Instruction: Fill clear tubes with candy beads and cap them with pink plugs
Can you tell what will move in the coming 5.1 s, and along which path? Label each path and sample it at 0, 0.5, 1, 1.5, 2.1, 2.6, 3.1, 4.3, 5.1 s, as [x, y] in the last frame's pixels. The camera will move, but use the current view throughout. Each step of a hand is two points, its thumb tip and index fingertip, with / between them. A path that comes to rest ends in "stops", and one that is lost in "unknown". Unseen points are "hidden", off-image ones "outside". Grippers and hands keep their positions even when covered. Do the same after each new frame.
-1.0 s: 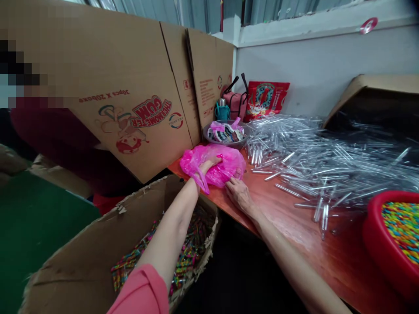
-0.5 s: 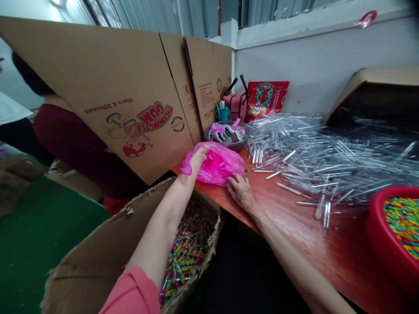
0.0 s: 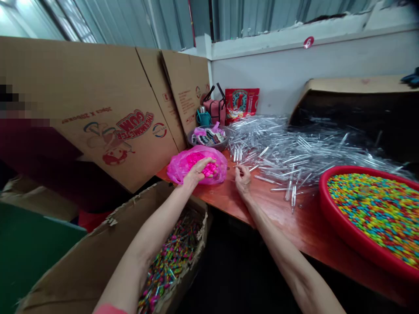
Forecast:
handful of pink plugs: [209, 169] [256, 182] [257, 189] [256, 190] [253, 187] stops
red basin of candy beads: [376, 216] [376, 216] [376, 216] [376, 216] [376, 216] [376, 216] [376, 216] outside [414, 223]
left hand: [214, 159]/[213, 163] [259, 183]/[260, 180] [264, 187]/[262, 185] [260, 195]/[258, 178] [210, 164]/[212, 166] unknown
right hand: [238, 168]/[234, 168] [276, 190]/[271, 188] [265, 194]/[259, 193] [281, 195]/[276, 191] [286, 204]/[281, 200] [285, 209]/[282, 205] [284, 208]/[281, 205] [366, 231]/[358, 225] [367, 192]/[366, 189]

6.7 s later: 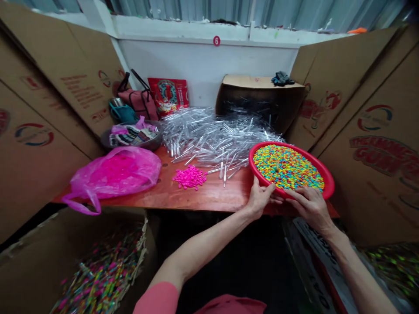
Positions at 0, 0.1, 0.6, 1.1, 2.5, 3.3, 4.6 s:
bundle of clear tubes: hidden hidden hidden hidden [215, 168] [210, 180] [207, 177]
left hand: [277, 184]/[262, 173] [271, 187]/[260, 175] [244, 243]/[246, 237] [215, 259]/[218, 248] [219, 170]/[218, 162] [218, 180]/[214, 167] [216, 174]/[212, 171]
right hand: [290, 198]/[286, 191] [288, 199]/[287, 191] [266, 199]/[267, 190] [215, 200]/[214, 194] [233, 168]/[228, 165] [218, 182]/[220, 180] [236, 170]/[230, 170]

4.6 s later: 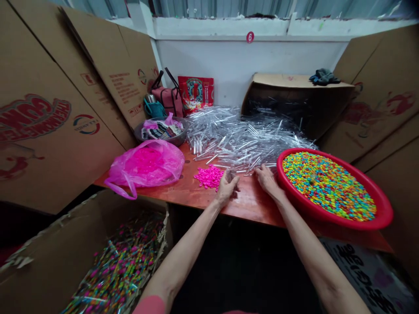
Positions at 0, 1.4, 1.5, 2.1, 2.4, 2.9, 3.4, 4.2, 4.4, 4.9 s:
bundle of clear tubes: [230, 178] [228, 177] [226, 178] [224, 179] [221, 178] [220, 177] [224, 177] stops
left hand: [240, 176]/[236, 172] [236, 175]/[232, 173] [234, 174]/[232, 173] [234, 174]/[232, 172] [225, 171]/[225, 172] [227, 171]/[225, 170] [233, 174]/[230, 172] [236, 175]/[231, 172] stops
right hand: [260, 174]/[253, 173] [237, 177]/[236, 178] [235, 175]/[234, 177] [236, 174]/[235, 174] [228, 166]/[226, 169] [227, 163]/[226, 162] [239, 178]/[235, 180] [241, 188]/[241, 183] [243, 183]/[242, 179] [252, 173]/[250, 165]

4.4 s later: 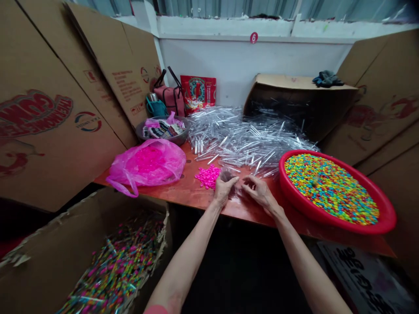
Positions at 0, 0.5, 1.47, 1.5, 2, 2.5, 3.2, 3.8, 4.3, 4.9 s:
bundle of clear tubes: [227, 177] [228, 176] [227, 176] [227, 176] [218, 175] [224, 176] [221, 177] [217, 177] stops
left hand: [239, 177]/[233, 174] [239, 176]/[233, 171] [239, 176]/[233, 172] [239, 176]/[233, 172] [229, 172]/[223, 169] [235, 174]/[231, 171] [230, 173]/[225, 170] [225, 173]/[221, 171] stops
right hand: [245, 184]/[244, 180] [253, 174]/[252, 166] [242, 172]/[237, 170] [242, 170]/[237, 168] [242, 164]/[239, 163] [246, 174]/[245, 174] [214, 161]/[210, 160] [207, 158]/[204, 157] [213, 147]/[213, 147] [207, 154]/[205, 154]

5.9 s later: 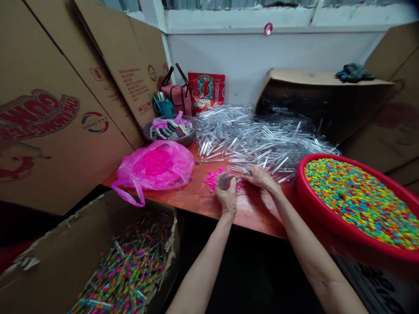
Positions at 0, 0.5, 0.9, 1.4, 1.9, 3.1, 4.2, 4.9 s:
bundle of clear tubes: [225, 182] [220, 184] [212, 188] [216, 187] [226, 188] [114, 286] outside [205, 200]
bundle of clear tubes: [244, 174] [243, 180] [254, 185] [234, 163] [240, 166] [163, 237] [128, 259] [247, 190]
left hand: [235, 177]/[227, 174] [229, 178]/[221, 175] [223, 181]/[214, 178] [225, 182]/[218, 179] [240, 190]/[234, 180] [138, 285]/[138, 263] outside/[76, 294] [230, 203]/[215, 183]
right hand: [243, 176]/[247, 178] [249, 182]/[245, 180] [257, 189]/[258, 187] [237, 169]/[236, 166] [231, 174]/[232, 169] [160, 246]/[162, 240] [111, 290]/[127, 264] [233, 198]/[235, 190]

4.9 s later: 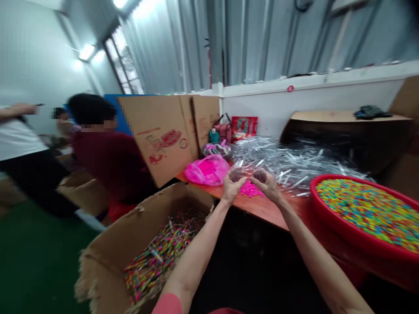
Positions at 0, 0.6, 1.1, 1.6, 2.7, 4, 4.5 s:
bundle of clear tubes: [236, 175] [268, 192] [251, 190] [251, 190] [269, 183] [355, 182] [349, 172]
bundle of clear tubes: [259, 176] [284, 184] [255, 176] [254, 175] [293, 190] [382, 195] [380, 191]
left hand: [248, 177]/[242, 169] [279, 195]/[273, 188] [261, 190]/[257, 186] [261, 190]/[256, 185] [282, 183]/[278, 180] [341, 188]/[347, 185] [343, 178]/[350, 176]
right hand: [250, 177]/[253, 177] [276, 185]/[277, 186] [259, 179]/[258, 177] [259, 176]/[257, 175] [284, 186]/[285, 185] [394, 203]/[386, 201] [383, 195]/[375, 197]

